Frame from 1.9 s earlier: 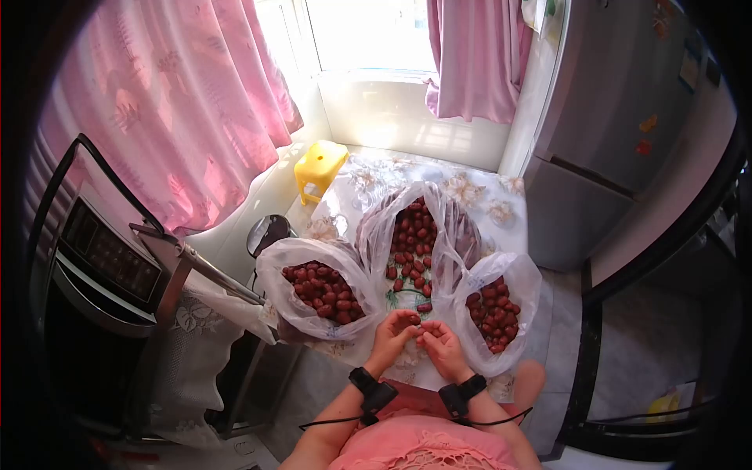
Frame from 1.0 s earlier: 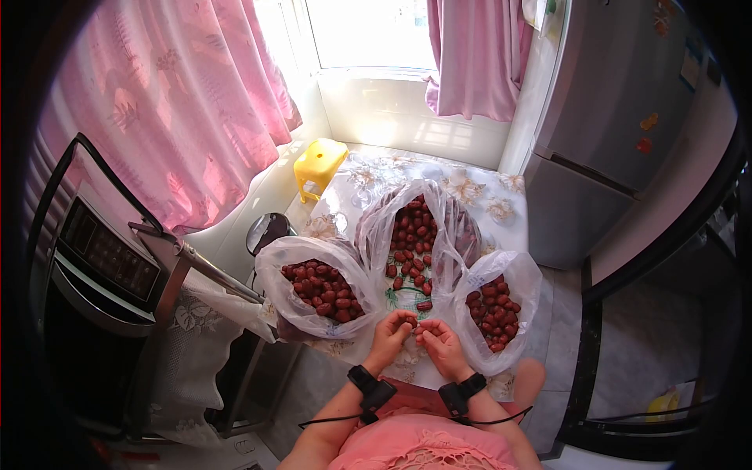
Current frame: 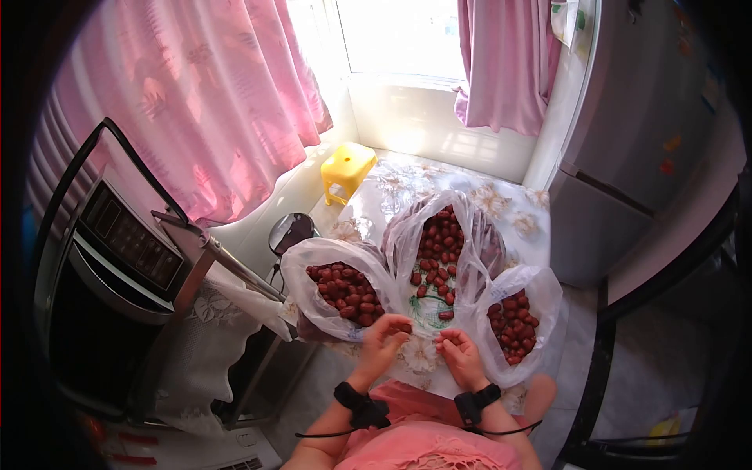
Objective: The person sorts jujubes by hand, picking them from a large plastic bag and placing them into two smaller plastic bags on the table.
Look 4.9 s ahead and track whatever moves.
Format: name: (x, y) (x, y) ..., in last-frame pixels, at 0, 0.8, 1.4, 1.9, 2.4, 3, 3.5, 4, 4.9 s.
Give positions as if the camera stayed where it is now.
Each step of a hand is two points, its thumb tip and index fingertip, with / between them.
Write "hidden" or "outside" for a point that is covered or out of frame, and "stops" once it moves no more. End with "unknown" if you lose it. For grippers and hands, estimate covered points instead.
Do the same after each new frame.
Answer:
dark red jujube: (445, 315) (446, 316) (435, 319) (436, 318) (435, 319) (437, 318) (442, 321) (448, 328) (453, 334)
left hand: (407, 334)/(408, 322) (439, 320)/(444, 312) (437, 321)/(440, 318) (436, 318)/(440, 314) (428, 313)/(439, 312) (433, 316)/(438, 312) (442, 327)/(439, 316) (446, 334)/(447, 325) (448, 338)/(451, 331)

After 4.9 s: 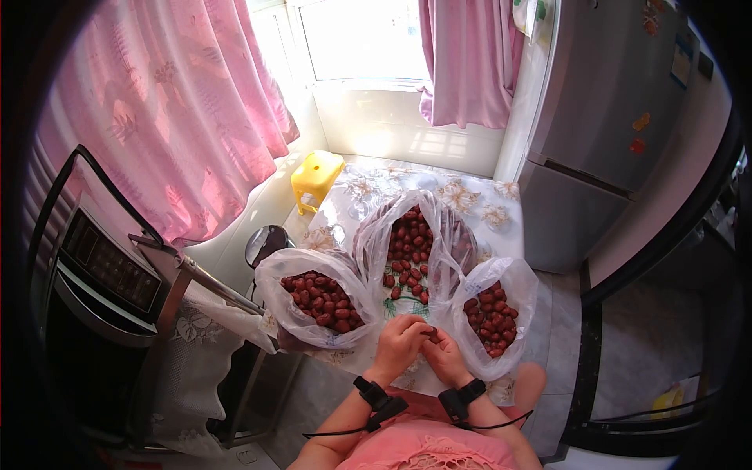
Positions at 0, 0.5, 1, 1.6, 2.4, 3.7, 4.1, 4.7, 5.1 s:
right hand: (425, 340)/(420, 331) (424, 342)/(420, 329) (424, 341)/(420, 330) (425, 340)/(421, 332) (425, 339)/(421, 330) (424, 341)/(421, 332) (412, 339)/(410, 327) (349, 267)/(355, 270) (360, 284)/(363, 275)

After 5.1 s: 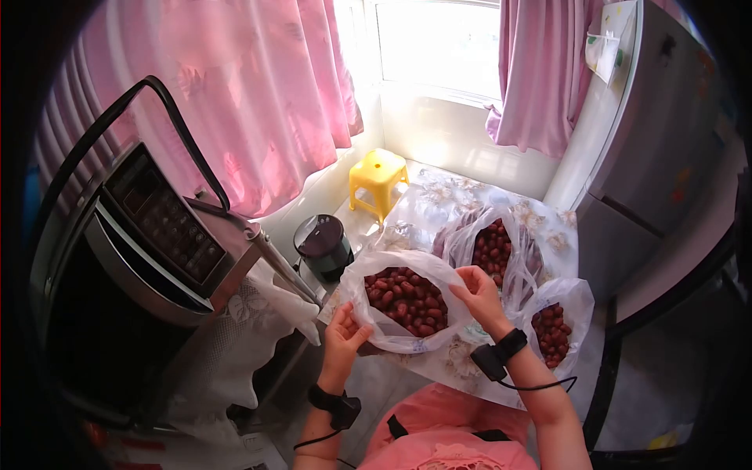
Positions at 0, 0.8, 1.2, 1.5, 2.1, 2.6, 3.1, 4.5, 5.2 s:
small plastic bag of large jujubes: (403, 302) (408, 308) (413, 310) (415, 312) (413, 309) (411, 305) (419, 303) stops
left hand: (368, 325)/(355, 299) (387, 349)/(383, 335) (407, 342)/(402, 303) (411, 344)/(402, 303) (433, 333)/(425, 295) (424, 325)/(415, 292) (483, 348)/(489, 332) (486, 325)/(489, 313) (485, 329)/(489, 315)
right hand: (452, 285)/(454, 277) (445, 298)/(450, 278) (438, 339)/(450, 306) (441, 340)/(453, 313) (444, 338)/(454, 314) (465, 348)/(471, 334) (477, 351)/(482, 339) (494, 359)/(497, 351) (494, 358)/(497, 351)

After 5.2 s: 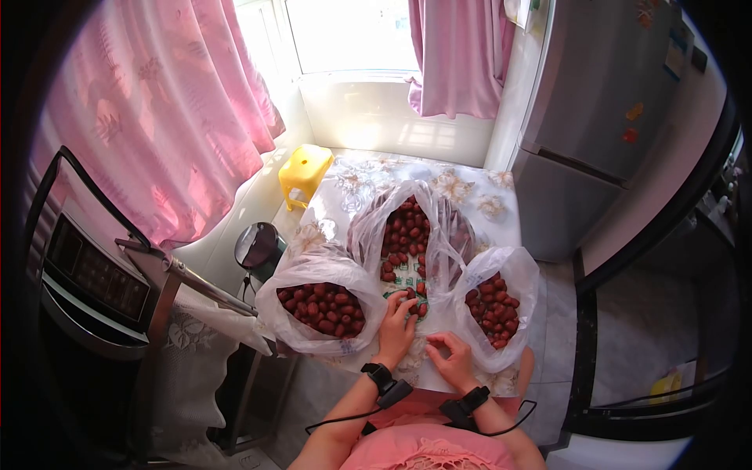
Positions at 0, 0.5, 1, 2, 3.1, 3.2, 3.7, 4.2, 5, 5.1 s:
dark red jujube: (414, 308) (412, 309) (412, 311) (413, 308) (384, 289) (395, 292) (421, 322) (421, 322) (423, 325) (413, 333)
left hand: (414, 317)/(415, 302) (409, 311)/(412, 303) (408, 309)/(410, 305) (413, 312)/(413, 302) (382, 290)/(386, 289) (392, 295)/(395, 291) (419, 329)/(421, 317) (421, 328)/(421, 314) (420, 330)/(419, 320) (413, 336)/(410, 326)
right hand: (428, 347)/(429, 339) (428, 347)/(430, 340) (428, 346)/(430, 339) (428, 347)/(430, 340) (424, 332)/(426, 318) stops

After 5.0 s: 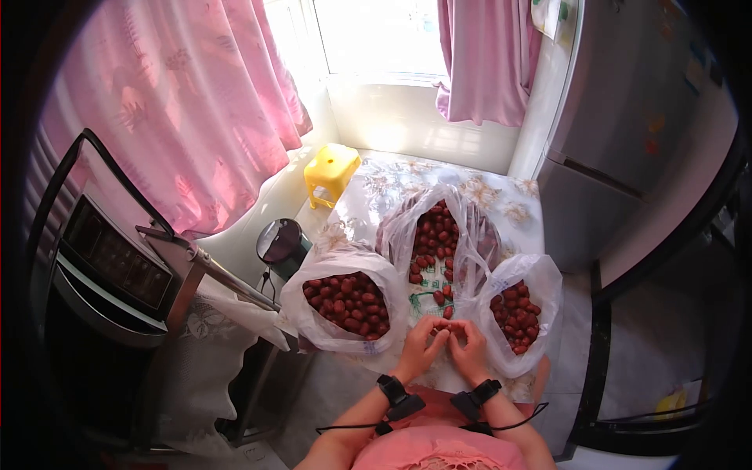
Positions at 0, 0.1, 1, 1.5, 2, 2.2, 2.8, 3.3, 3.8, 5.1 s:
left hand: (445, 332)/(445, 322) (439, 338)/(437, 328) (367, 321)/(358, 302) (447, 339)/(449, 322) (432, 325)/(429, 309) (432, 322)/(427, 302) (443, 314)/(436, 289) (442, 315)/(436, 290) (442, 316)/(436, 291) (434, 314)/(430, 302)

